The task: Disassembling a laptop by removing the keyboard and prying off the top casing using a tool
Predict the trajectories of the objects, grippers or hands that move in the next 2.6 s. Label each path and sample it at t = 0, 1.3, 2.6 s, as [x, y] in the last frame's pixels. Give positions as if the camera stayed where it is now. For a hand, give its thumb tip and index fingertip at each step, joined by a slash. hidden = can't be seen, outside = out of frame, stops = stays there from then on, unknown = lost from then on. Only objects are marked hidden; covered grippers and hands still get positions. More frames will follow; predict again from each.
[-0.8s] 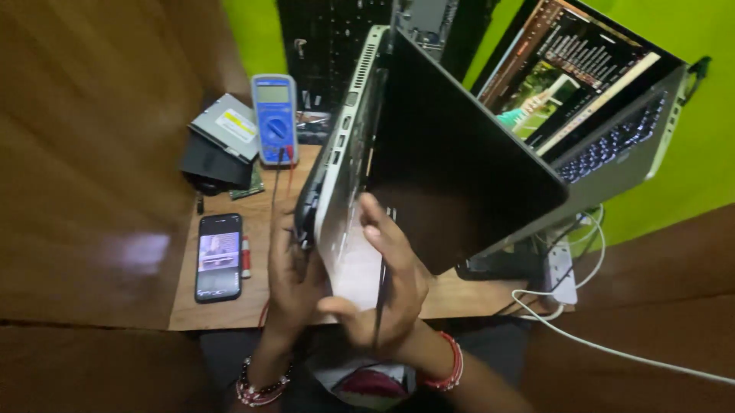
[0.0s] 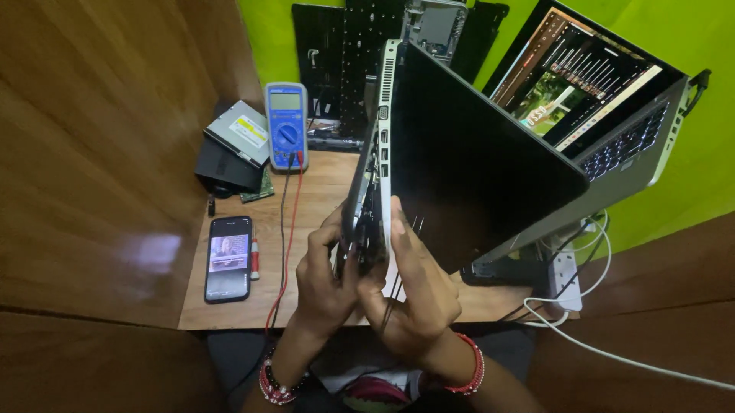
silver laptop top casing with screen: [436, 166] [437, 168] [456, 164]
black laptop bottom casing: [363, 178] [339, 171] [348, 167]
thin black tweezers: [395, 289] [378, 312] [423, 306]
left hand: [355, 247]/[345, 230] [339, 257]/[335, 244] [338, 253]/[331, 225]
right hand: [380, 261]/[398, 227] [369, 282]/[370, 272] [412, 281]/[412, 295]

